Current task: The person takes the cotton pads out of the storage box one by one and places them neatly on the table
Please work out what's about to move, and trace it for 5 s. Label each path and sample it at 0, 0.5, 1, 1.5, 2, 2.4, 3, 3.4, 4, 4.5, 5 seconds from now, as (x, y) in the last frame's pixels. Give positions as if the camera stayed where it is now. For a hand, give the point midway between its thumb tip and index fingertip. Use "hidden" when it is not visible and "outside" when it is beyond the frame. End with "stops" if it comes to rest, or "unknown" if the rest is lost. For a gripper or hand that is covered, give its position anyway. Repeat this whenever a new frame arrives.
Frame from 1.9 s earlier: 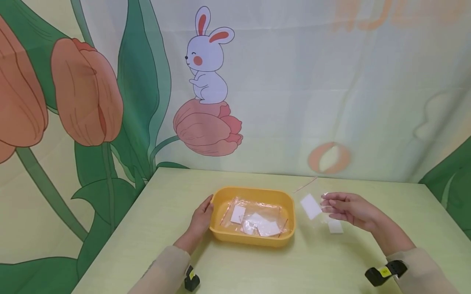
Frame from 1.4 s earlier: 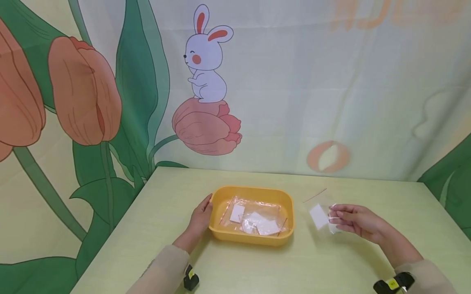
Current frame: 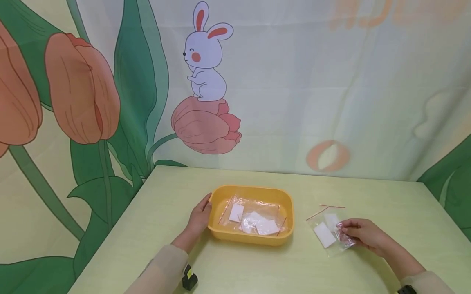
right hand: (323, 221) (326, 218) (328, 221) (328, 222) (327, 222) (328, 220) (323, 202) (319, 199) (310, 186) (297, 181) (281, 182)

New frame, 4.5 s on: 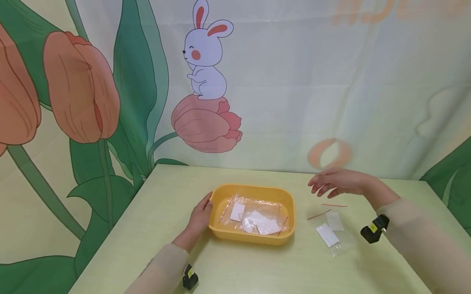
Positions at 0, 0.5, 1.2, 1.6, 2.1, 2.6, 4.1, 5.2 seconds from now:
right hand: (298, 180) (283, 181) (263, 181) (255, 181) (250, 186) (248, 194) (245, 199) (253, 209)

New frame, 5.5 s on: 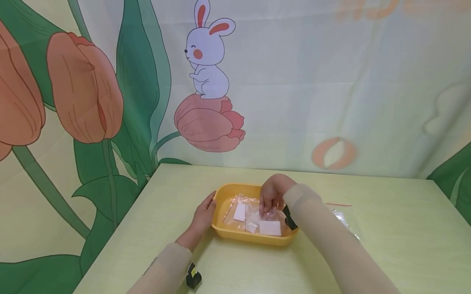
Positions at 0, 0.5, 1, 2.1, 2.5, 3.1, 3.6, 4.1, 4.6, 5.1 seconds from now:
clear zip bag with cotton pad: (269, 225) (269, 221) (269, 216) (276, 200) (289, 200) (316, 203) (333, 208) (346, 222) (354, 230) (360, 237)
right hand: (255, 206) (256, 201) (257, 196) (266, 181) (277, 181) (303, 184) (320, 190) (332, 204) (339, 211) (342, 217)

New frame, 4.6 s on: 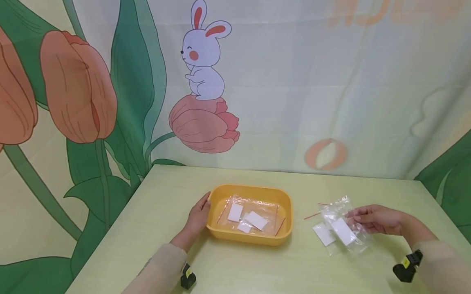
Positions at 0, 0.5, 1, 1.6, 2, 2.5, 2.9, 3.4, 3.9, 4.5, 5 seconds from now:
clear zip bag with cotton pad: (345, 228) (351, 234) (352, 237) stops
right hand: (331, 210) (334, 216) (337, 218) (340, 221) (343, 223) (344, 222) (348, 213) (344, 194) (324, 182) (300, 174) (285, 168)

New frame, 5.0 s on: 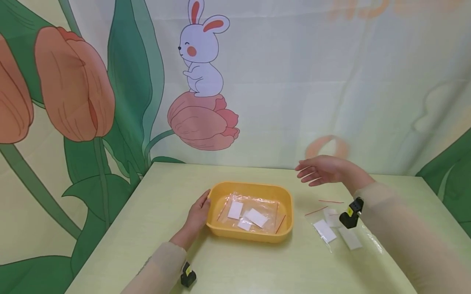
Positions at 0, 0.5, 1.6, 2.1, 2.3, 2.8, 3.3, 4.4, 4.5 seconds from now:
right hand: (285, 166) (268, 171) (252, 182) (251, 190) (251, 192) (251, 198) (250, 202) (240, 197) (240, 195)

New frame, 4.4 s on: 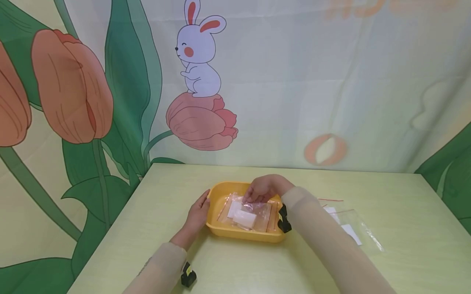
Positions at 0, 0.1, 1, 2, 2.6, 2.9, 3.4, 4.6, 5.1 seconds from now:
clear zip bag with cotton pad: (250, 217) (249, 216) (248, 199) (268, 194) (284, 197) (296, 201) (317, 204) (351, 212) (353, 217)
right hand: (240, 196) (239, 195) (240, 180) (262, 176) (278, 181) (291, 184) (311, 189) (340, 199) (342, 202)

